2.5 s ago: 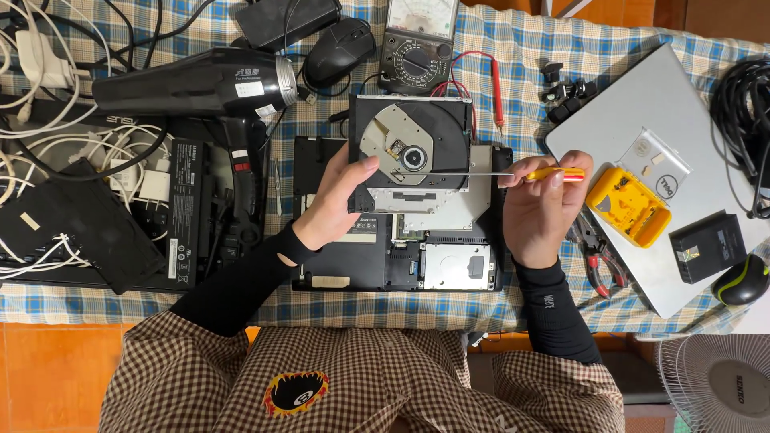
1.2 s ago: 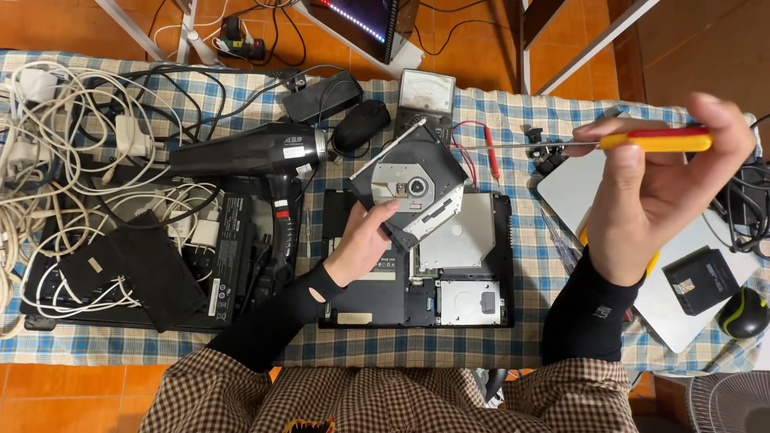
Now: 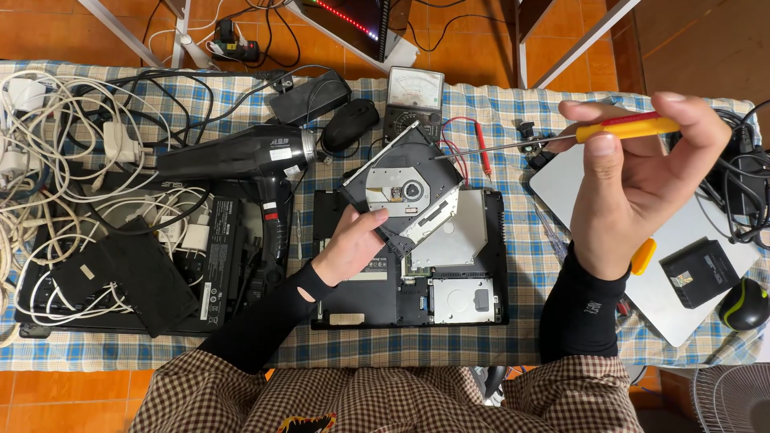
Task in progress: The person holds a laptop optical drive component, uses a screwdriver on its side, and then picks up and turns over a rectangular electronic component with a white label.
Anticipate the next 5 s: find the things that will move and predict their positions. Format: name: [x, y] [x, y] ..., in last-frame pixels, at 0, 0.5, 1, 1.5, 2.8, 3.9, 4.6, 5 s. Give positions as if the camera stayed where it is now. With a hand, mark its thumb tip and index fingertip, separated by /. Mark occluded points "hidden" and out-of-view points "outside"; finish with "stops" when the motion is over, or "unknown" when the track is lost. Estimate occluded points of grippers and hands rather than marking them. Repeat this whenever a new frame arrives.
yellow and red screwdriver: [580, 135] [571, 138] [568, 145] [548, 155] [517, 169] [507, 170] [514, 156] [517, 158]
left hand: [383, 214]/[398, 189] [383, 215]/[400, 189] [390, 245]/[402, 202] [394, 249]/[403, 196] [392, 247]/[401, 190] [392, 246]/[401, 193] [395, 248]/[402, 194] [397, 252]/[403, 195]
right hand: [600, 133]/[654, 114] [590, 141]/[641, 123] [573, 146]/[620, 127] [559, 151]/[604, 132] [513, 175]/[561, 139] [497, 178]/[545, 136] [514, 159]/[567, 119] [519, 165]/[566, 122]

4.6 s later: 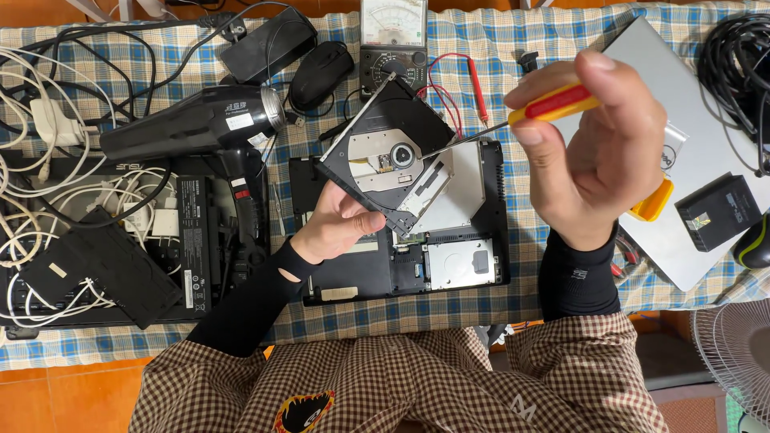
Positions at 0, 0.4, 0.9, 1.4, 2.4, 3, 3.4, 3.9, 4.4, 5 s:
black and silver optical drive mechanism: [389, 155] [391, 156] [380, 153] [380, 155] [373, 147] [370, 144] [364, 153] [372, 180] [369, 150] [380, 158]
yellow and red screwdriver: [514, 119] [517, 124] [531, 127] [524, 142] [527, 156] [527, 188] [499, 213] [675, 233] [688, 335] outside
left hand: [379, 223]/[387, 157] [382, 227]/[388, 158] [389, 234]/[392, 177] [390, 234]/[394, 182] [387, 227]/[392, 184] [385, 225]/[392, 185] [379, 227]/[381, 176] [374, 241]/[374, 188] [377, 231]/[372, 171] [377, 232]/[378, 181]
right hand: [514, 122]/[588, 67] [520, 131]/[586, 72] [552, 139]/[624, 84] [553, 161]/[604, 114] [558, 191]/[590, 157] [545, 244]/[568, 193] [514, 239]/[520, 221] [664, 273]/[635, 251] [587, 309]/[562, 298] [664, 334]/[622, 307]

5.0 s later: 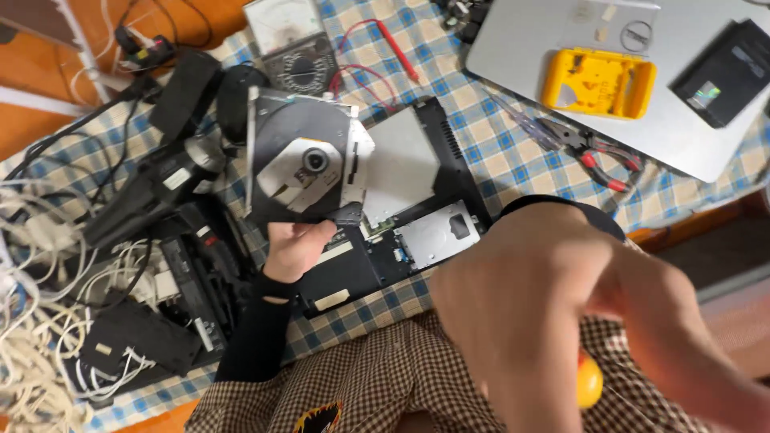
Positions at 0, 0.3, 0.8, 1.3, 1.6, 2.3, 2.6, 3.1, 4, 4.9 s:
black and silver optical drive mechanism: [307, 158] [305, 168] [320, 182] [326, 175] [319, 176] [318, 184] [335, 194] [355, 202] [354, 209] [356, 225]
yellow and red screwdriver: [586, 380] [458, 103] [384, 158] [393, 154] [413, 137] [406, 151] [403, 156] [398, 165] [409, 161] [403, 176]
left hand: [331, 227]/[315, 179] [301, 203]/[304, 174] [318, 202]/[317, 184] [282, 204]/[307, 178] [249, 200]/[288, 163] [243, 195]/[284, 151] [253, 198]/[302, 157] [297, 189]/[318, 164] [334, 219]/[371, 198] [341, 217]/[370, 193]
right hand: [526, 267]/[507, 244] [454, 151]/[466, 146] [371, 171]/[349, 160] [383, 158]/[361, 138] [406, 105]/[370, 104] [387, 146]/[374, 144] [389, 156]/[391, 168] [397, 177]/[376, 153] [381, 186]/[385, 165] [383, 217]/[385, 193]

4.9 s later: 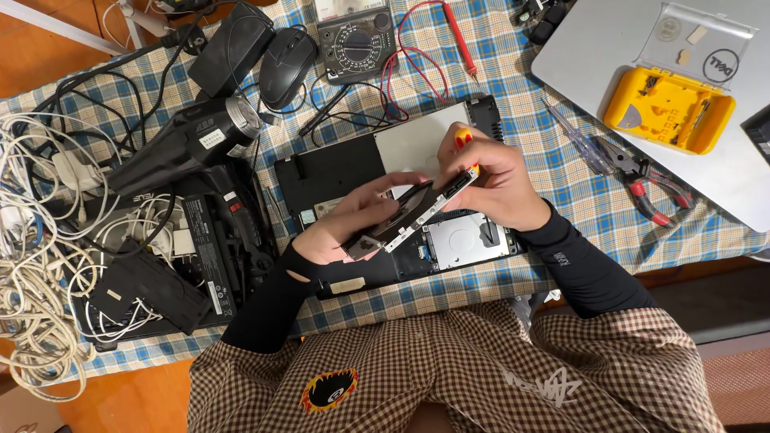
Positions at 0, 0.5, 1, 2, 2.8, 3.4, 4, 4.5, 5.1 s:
black and silver optical drive mechanism: [409, 214] [408, 220] [405, 219] [407, 196] [375, 151] [377, 153] [372, 146] [359, 145] [357, 152]
yellow and red screwdriver: [473, 172] [470, 176] [468, 175] [481, 157] [469, 150] [464, 158] [541, 85] [535, 96] [520, 83]
left hand: [396, 203]/[426, 181] [393, 205]/[416, 171] [392, 202]/[414, 165] [381, 177]/[385, 116] [346, 159]/[309, 99] [353, 167]/[304, 104] [344, 162]/[297, 98] [323, 152]/[288, 97] [322, 157]/[288, 100]
right hand: [443, 212]/[448, 186] [443, 220]/[443, 190] [446, 220]/[440, 189] [447, 177]/[434, 135] [456, 159]/[441, 155] [463, 152]/[450, 150] [523, 88]/[539, 22] [510, 87]/[518, 40] [514, 88]/[518, 56]

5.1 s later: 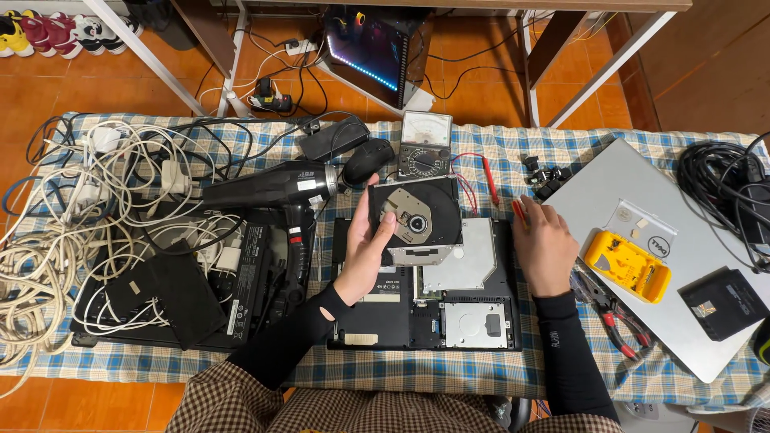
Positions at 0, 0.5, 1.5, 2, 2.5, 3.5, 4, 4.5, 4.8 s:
black and silver optical drive mechanism: [415, 220] [439, 236] [446, 223] [449, 227] [449, 230] [408, 288] [299, 239] [150, 268] [113, 280]
left hand: [393, 215]/[376, 175] [415, 228]/[398, 181] [414, 236]/[420, 199] [415, 230]/[426, 206] [414, 236]/[424, 206] [385, 321]/[377, 275] [279, 281]/[289, 256] [172, 320]/[155, 299] [133, 328]/[134, 304]
right hand: [518, 214]/[523, 195] [472, 237]/[466, 241] [478, 230]/[466, 232] [479, 234]/[470, 228] [478, 235]/[486, 254] [445, 303]/[433, 293] [405, 321]/[387, 301] [388, 316]/[377, 304] [383, 313]/[373, 301]

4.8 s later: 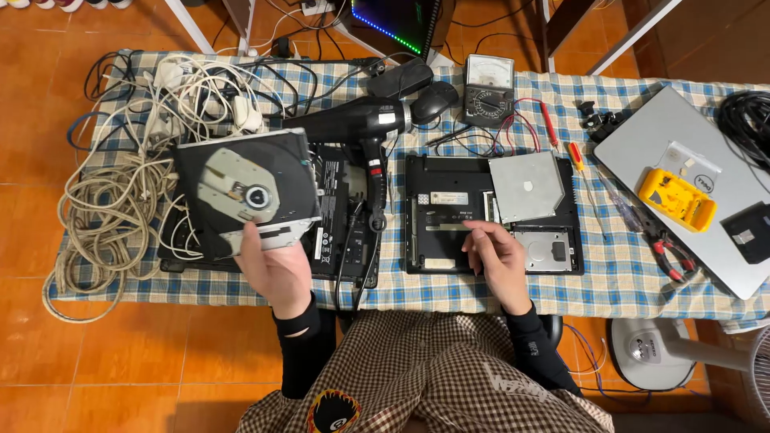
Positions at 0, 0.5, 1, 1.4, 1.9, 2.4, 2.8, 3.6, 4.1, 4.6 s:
black and silver optical drive mechanism: [249, 192] [236, 235] [219, 258] [164, 277] [137, 291] [280, 216] [394, 145] [444, 122] stops
silver drive cover with white and yellow label: [527, 186] [527, 186] [527, 186] [527, 186] [527, 186] [527, 186] [539, 186] [589, 93] [582, 74] [574, 83]
left hand: [265, 238]/[265, 216] [246, 259]/[240, 239] [226, 292]/[225, 270] [181, 306]/[169, 280] [167, 315]/[152, 298] [311, 244]/[297, 238] [387, 180]/[392, 169] [435, 129]/[443, 119] [432, 121]/[441, 113] [432, 126]/[442, 120]
right hand: [478, 233]/[465, 225] [466, 244]/[452, 237] [458, 255]/[441, 250] [416, 238]/[403, 220] [398, 235]/[397, 200] [521, 225]/[528, 189] [541, 227]/[533, 214] [649, 55]/[639, 38] [636, 43]/[613, 31] [625, 55]/[604, 44]

